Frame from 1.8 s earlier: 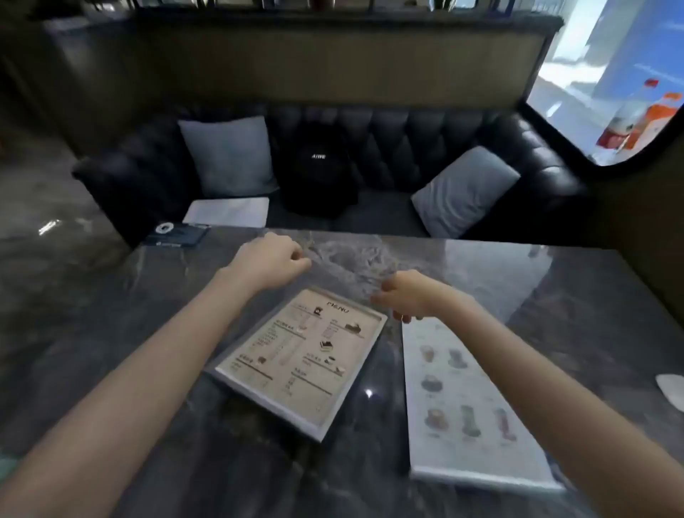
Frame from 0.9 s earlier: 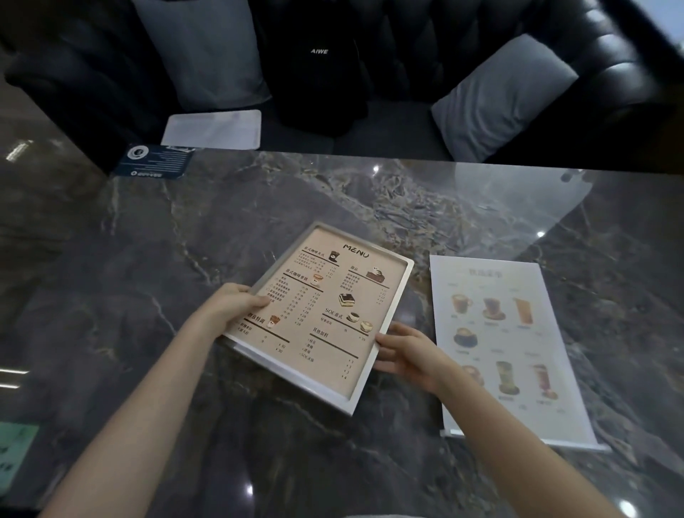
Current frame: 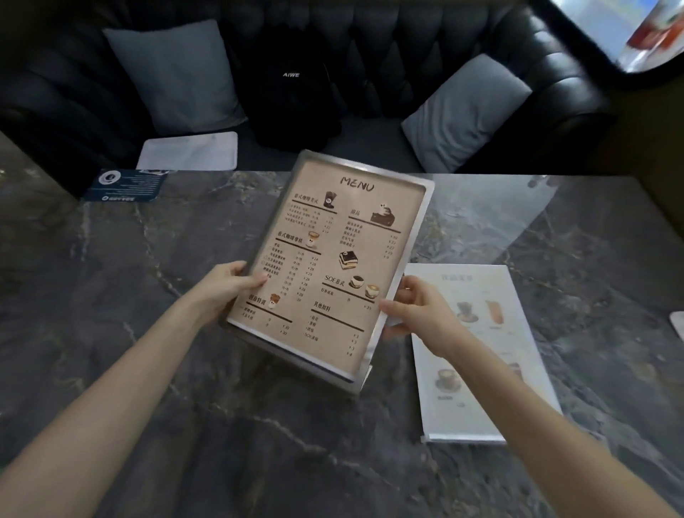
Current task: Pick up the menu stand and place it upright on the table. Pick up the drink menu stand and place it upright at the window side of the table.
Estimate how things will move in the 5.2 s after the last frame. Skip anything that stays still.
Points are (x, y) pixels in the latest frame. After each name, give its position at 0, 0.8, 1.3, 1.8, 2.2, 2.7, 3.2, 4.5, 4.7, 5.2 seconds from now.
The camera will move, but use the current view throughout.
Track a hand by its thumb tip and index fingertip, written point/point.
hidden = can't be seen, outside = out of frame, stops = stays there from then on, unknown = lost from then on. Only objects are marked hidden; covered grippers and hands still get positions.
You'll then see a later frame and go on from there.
brown menu stand with metal frame: (329, 265) (332, 266) (323, 279) (321, 280) (327, 292) stops
white acrylic drink menu stand: (476, 347) (476, 347) (476, 347) (476, 347) (476, 347) (471, 347) (486, 329) outside outside outside
left hand: (269, 278)/(269, 273) (272, 292)/(275, 282) (267, 304)/(271, 292) (276, 305)/(266, 290) (423, 372)/(416, 371) (454, 380)/(422, 366) (461, 366)/(441, 354) outside outside outside
right hand: (378, 301)/(381, 288) (382, 334)/(382, 314) (374, 345)/(374, 331) (382, 346)/(385, 336) (504, 373)/(499, 345) (529, 403)/(537, 377) (549, 395)/(568, 376) outside outside outside

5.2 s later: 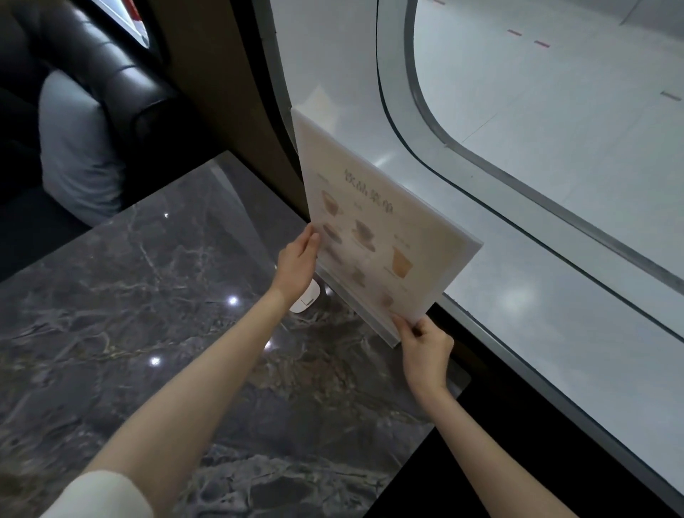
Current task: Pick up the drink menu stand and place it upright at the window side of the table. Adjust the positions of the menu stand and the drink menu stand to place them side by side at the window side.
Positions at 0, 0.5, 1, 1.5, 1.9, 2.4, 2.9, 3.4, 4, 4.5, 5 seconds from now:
brown menu stand with metal frame: outside outside outside outside outside outside outside outside (58, 240) (189, 159) (221, 169)
left hand: (316, 233)/(316, 221) (296, 292)/(300, 297) (116, 438)/(101, 418) outside outside outside outside outside outside/(10, 224) (117, 145)/(152, 150) (167, 155)/(195, 159)
right hand: (396, 315)/(398, 326) (389, 355)/(395, 350) (192, 432)/(204, 400) outside outside outside outside outside (167, 312)/(164, 278) (245, 239)/(246, 225) (257, 244)/(261, 236)

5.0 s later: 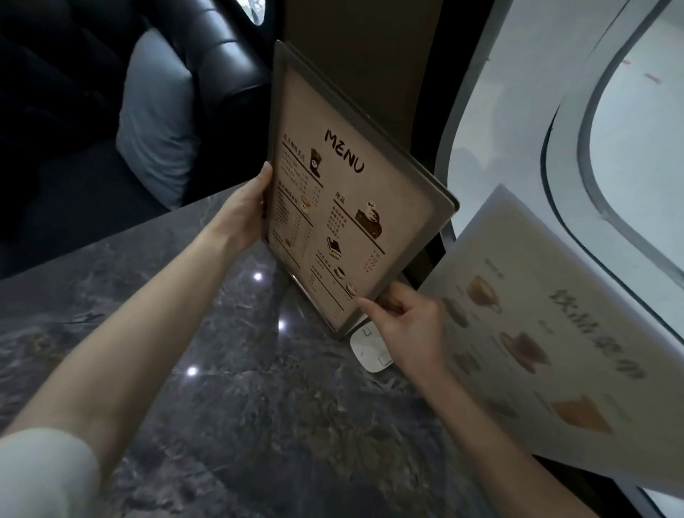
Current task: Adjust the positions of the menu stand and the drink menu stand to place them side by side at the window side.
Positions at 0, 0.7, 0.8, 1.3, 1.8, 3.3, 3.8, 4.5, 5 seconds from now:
brown menu stand with metal frame: (340, 205) (348, 207) (348, 208) (346, 236) (346, 232) (394, 203) (396, 205) (413, 242) (413, 242)
white acrylic drink menu stand: (534, 352) (534, 352) (534, 352) (534, 352) (534, 352) (534, 352) (534, 352) (513, 338) (512, 326)
left hand: (272, 167)/(299, 176) (287, 169)/(310, 178) (291, 179)/(297, 181) (316, 244)/(334, 290) (293, 277)/(314, 283) (353, 272)/(377, 272) (361, 273)/(380, 276) (451, 386)/(429, 344) (463, 411)/(439, 362)
right hand: (359, 301)/(363, 290) (362, 297)/(367, 277) (360, 298)/(367, 280) (366, 305)/(361, 271) (427, 120)/(406, 126) (440, 142)/(458, 148) (448, 131)/(448, 144) (594, 256)/(557, 280) (607, 262)/(595, 257)

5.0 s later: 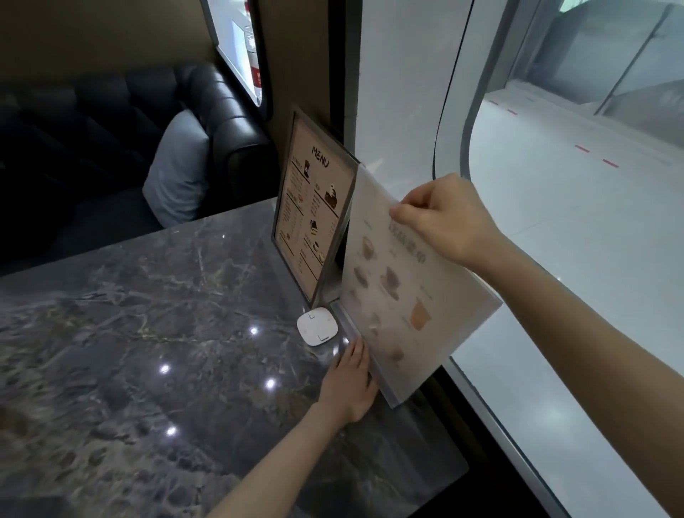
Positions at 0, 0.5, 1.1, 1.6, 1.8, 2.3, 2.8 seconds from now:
left hand: (378, 371)/(365, 337) (359, 374)/(345, 339) (358, 374)/(348, 340) (354, 372)/(345, 340) (354, 371)/(345, 339) (354, 371)/(345, 340) (339, 339)/(339, 340)
right hand: (395, 202)/(406, 210) (389, 196)/(406, 205) (398, 191)/(401, 210) (399, 193)/(402, 214) (407, 193)/(409, 216) (396, 195)/(411, 207) (381, 188)/(385, 165)

